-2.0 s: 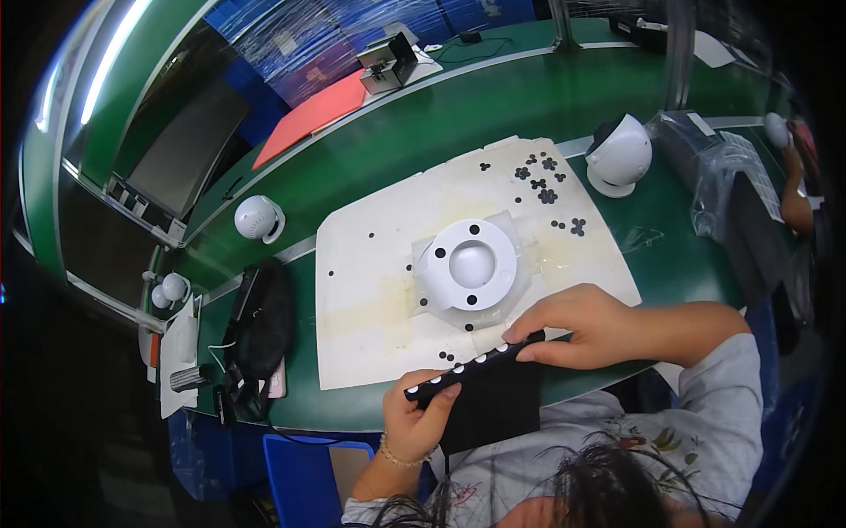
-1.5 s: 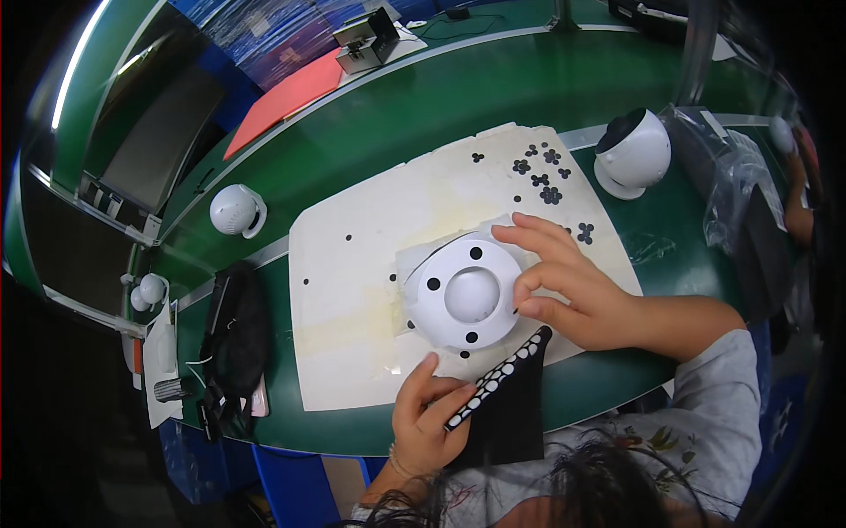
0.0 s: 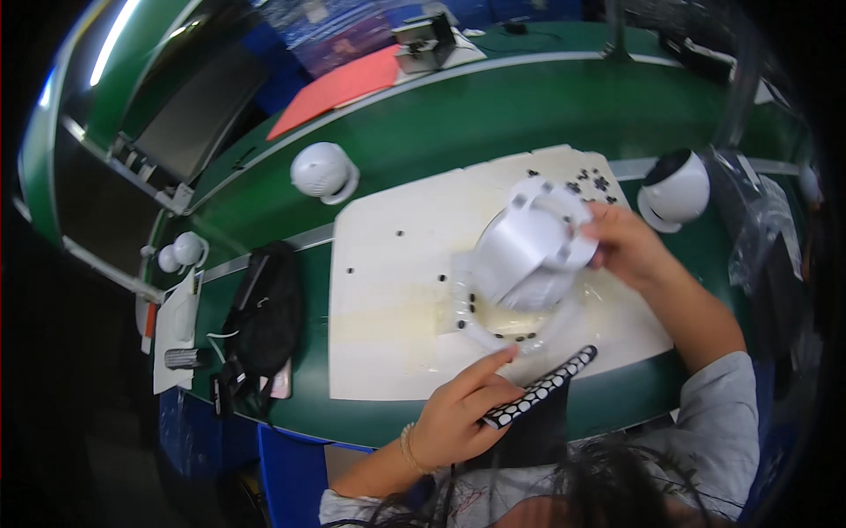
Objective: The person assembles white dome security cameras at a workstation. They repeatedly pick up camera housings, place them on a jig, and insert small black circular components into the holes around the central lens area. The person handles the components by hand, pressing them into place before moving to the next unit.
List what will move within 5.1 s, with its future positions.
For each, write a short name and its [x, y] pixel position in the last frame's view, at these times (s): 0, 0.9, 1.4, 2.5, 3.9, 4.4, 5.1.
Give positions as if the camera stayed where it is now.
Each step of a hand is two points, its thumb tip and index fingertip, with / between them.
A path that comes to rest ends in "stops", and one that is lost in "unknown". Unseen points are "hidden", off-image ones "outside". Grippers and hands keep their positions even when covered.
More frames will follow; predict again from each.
black sheet of adhesive pads: [535, 403] [514, 392] [518, 387] [495, 395] [470, 422] [489, 409] [489, 415]
white dome camera housing: [531, 246] [687, 133] stops
white dome camera housing: [322, 172] [329, 169] [408, 119] [494, 318] [494, 318] [474, 323] [471, 333]
left hand: [510, 411]/[515, 389] [495, 401]/[517, 379] [492, 400]/[516, 377] [471, 390]/[467, 371] [459, 399]/[462, 384] [469, 397]/[475, 380] [456, 417]/[470, 396]
right hand: [584, 229]/[569, 227] [351, 218]/[354, 197] [436, 157]/[432, 137] [551, 313]/[558, 257] [502, 418]/[477, 409] [516, 354]/[503, 296] [512, 305]/[511, 210]

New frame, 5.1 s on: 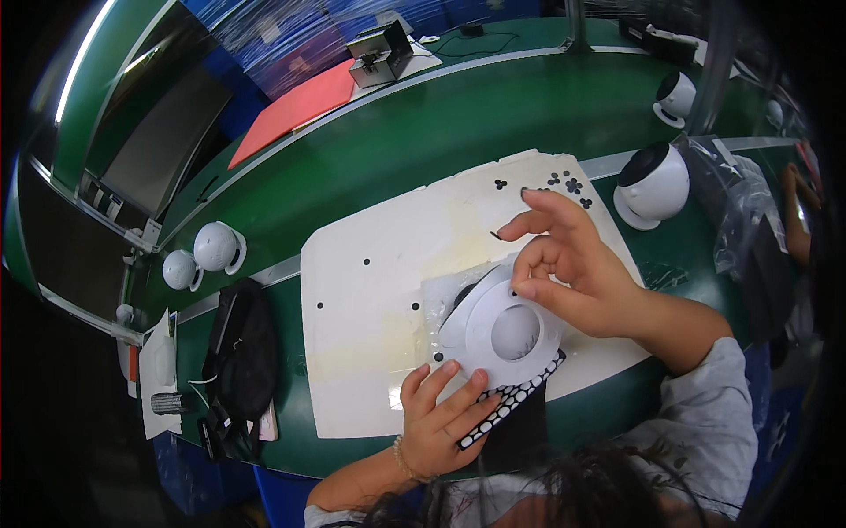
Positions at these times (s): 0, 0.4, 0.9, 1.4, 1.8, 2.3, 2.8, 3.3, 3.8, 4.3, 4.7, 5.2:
black sheet of adhesive pads: [516, 413] [500, 424] [487, 434] [480, 436] [480, 439] [472, 444] [454, 455] [428, 472] [423, 473] [404, 485] [390, 492] [373, 500]
white dome camera housing: [497, 327] [478, 340] [443, 364] [428, 369] [428, 364] [446, 362] [418, 378] [406, 383] [379, 403] [319, 451] [300, 457] [265, 469]
left hand: [480, 422]/[493, 397] [466, 431]/[479, 408] [457, 432]/[469, 409] [455, 434]/[467, 411] [450, 431]/[466, 408] [441, 425]/[455, 411] [428, 436]/[438, 420] [419, 446]/[416, 436] [399, 458]/[395, 448] [374, 471]/[369, 463] [362, 475]/[355, 468] [359, 484]/[351, 476]
right hand: [529, 293]/[521, 194] [518, 311]/[503, 235] [475, 343]/[452, 262] [467, 351]/[431, 274] [484, 372]/[433, 352] [496, 400]/[493, 398] [477, 411]/[464, 401] [452, 457]/[431, 445] [450, 459]/[449, 447] [424, 445]/[422, 424] [439, 450]/[411, 432] [359, 474]/[341, 377]

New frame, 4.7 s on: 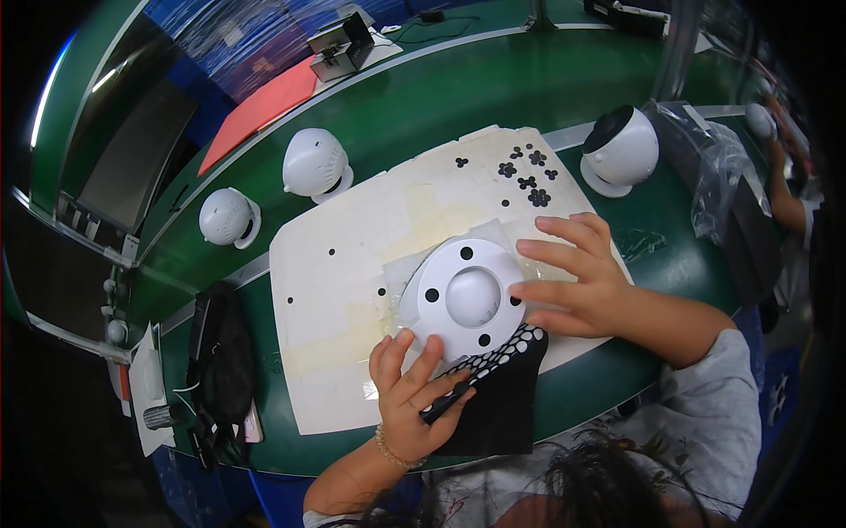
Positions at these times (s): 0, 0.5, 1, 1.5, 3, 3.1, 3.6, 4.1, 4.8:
black sheet of adhesive pads: [496, 393] [482, 407] [476, 406] [442, 422] [414, 408] [418, 412] [411, 418] [417, 416] [432, 413]
white dome camera housing: [463, 296] [438, 304] [427, 317] [424, 172] [489, 95] stops
white dome camera housing: [316, 164] [316, 164] [316, 164] [316, 164] [398, 308] [413, 296] stops
left hand: [464, 390]/[463, 375] [463, 399]/[461, 382] [449, 404]/[450, 387] [417, 421]/[417, 403] [388, 407]/[373, 395] [391, 406]/[376, 396] [396, 396]/[384, 390] [406, 393]/[394, 390] [425, 395]/[410, 387]
right hand: [538, 315]/[522, 288] [484, 348]/[472, 243] [495, 326]/[476, 255] [497, 171]/[487, 165] [435, 290]/[433, 246] [436, 344]/[420, 306] [435, 415]/[424, 414] [443, 398]/[427, 391] [434, 390]/[432, 377]

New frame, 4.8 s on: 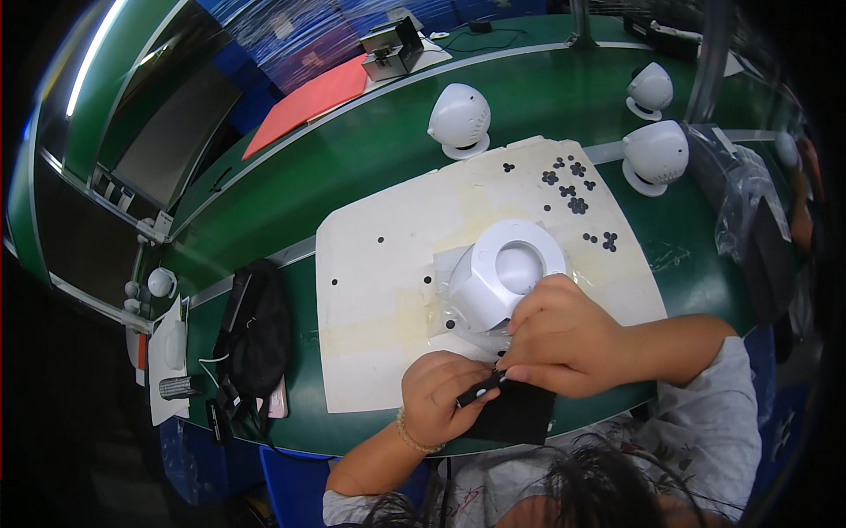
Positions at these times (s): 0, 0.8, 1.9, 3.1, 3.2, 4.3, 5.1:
black sheet of adhesive pads: [508, 403] [517, 375] [523, 384] [533, 380] [537, 380] [546, 369] [543, 377]
white dome camera housing: [460, 120] [460, 120] [647, 167] [659, 175] stops
left hand: [497, 386]/[485, 376] [490, 384]/[487, 371] [495, 378]/[494, 354] [502, 373]/[512, 351] [503, 378]/[513, 356] [499, 388]/[513, 368] [502, 383]/[521, 363]
right hand: [517, 377]/[516, 363] [546, 250]/[529, 237] [651, 189]/[662, 119] [558, 273]/[542, 215] [551, 256]/[534, 187] [546, 258]/[529, 213] [528, 296]/[506, 271]

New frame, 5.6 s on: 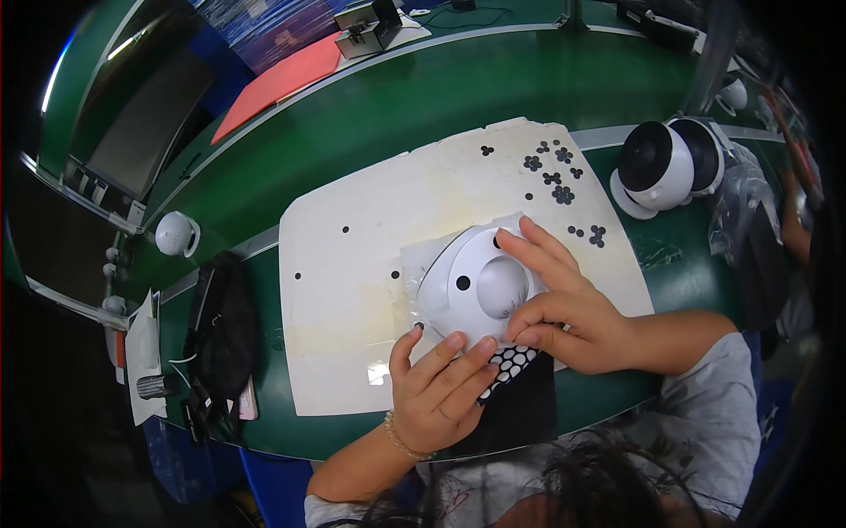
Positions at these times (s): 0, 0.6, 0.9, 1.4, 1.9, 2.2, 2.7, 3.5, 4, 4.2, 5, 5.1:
black sheet of adhesive pads: [513, 396] [516, 392] [516, 392] [520, 384] [522, 378] [525, 378] [510, 381] [493, 385] [497, 402] [499, 410] [468, 405] [455, 417]
white dome camera housing: [481, 284] [481, 282] [483, 282] [490, 281] [501, 274] [506, 273] [482, 150] [634, 66] stops
white dome camera housing: [653, 168] [653, 168] [653, 168] [653, 168] [653, 168] [653, 168] [653, 168] [653, 168] [597, 220] [497, 284] [443, 296] [443, 296]
left hand: [470, 383]/[490, 367] [469, 384]/[491, 366] [472, 380]/[490, 366] [467, 383]/[487, 365] [467, 387]/[487, 367] [467, 386]/[489, 366] [475, 376]/[485, 356] [464, 362]/[451, 338] [463, 386]/[451, 370] [468, 402]/[459, 389] [422, 397]/[403, 390] [413, 402]/[394, 395]
right hand: [519, 344]/[515, 333] [533, 351]/[512, 330] [527, 382]/[512, 358] [554, 308]/[552, 298] [547, 296]/[542, 285] [558, 299]/[543, 282] [545, 134]/[535, 140] [627, 247]/[634, 209] [627, 217]/[625, 194] [521, 251]/[510, 224] [514, 384]/[495, 336] [507, 388]/[491, 353]

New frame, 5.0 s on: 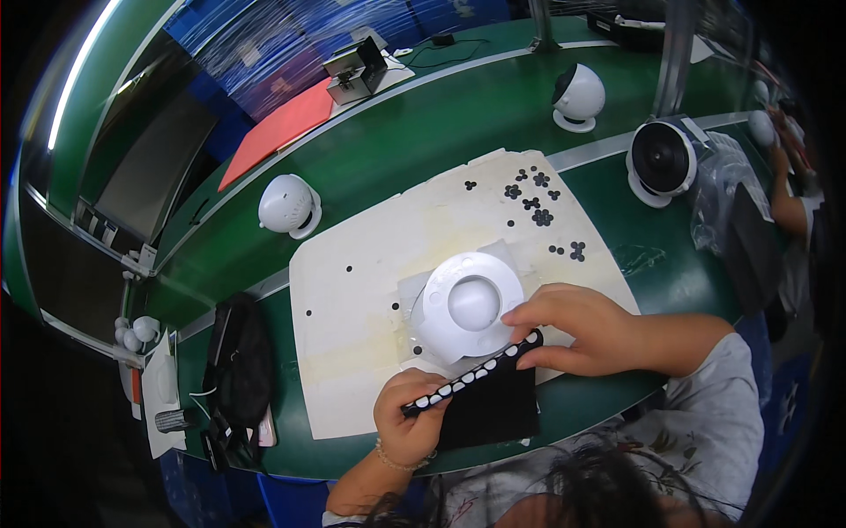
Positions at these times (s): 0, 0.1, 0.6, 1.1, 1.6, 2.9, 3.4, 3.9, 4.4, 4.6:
black sheet of adhesive pads: [486, 393] [476, 405] [460, 418] [444, 430] [429, 438] [426, 431] [416, 438] [414, 438] stops
white dome camera housing: [468, 306] [468, 306] [468, 306] [468, 306] [468, 306] [433, 342] [426, 337] [422, 341] [422, 336] [425, 328]
left hand: [445, 395]/[428, 389] [437, 400]/[420, 394] [422, 406]/[407, 400] [408, 413]/[390, 407] [391, 420]/[372, 411] [390, 438]/[385, 427] [381, 438]/[377, 426] unknown
right hand: [524, 369]/[502, 325] [518, 373]/[500, 340] [496, 388]/[473, 379] [471, 404]/[443, 389] [460, 411]/[429, 390] [402, 319]/[363, 247] [375, 343]/[320, 292] [361, 352]/[324, 278] [361, 364]/[314, 322] [388, 378]/[358, 352]

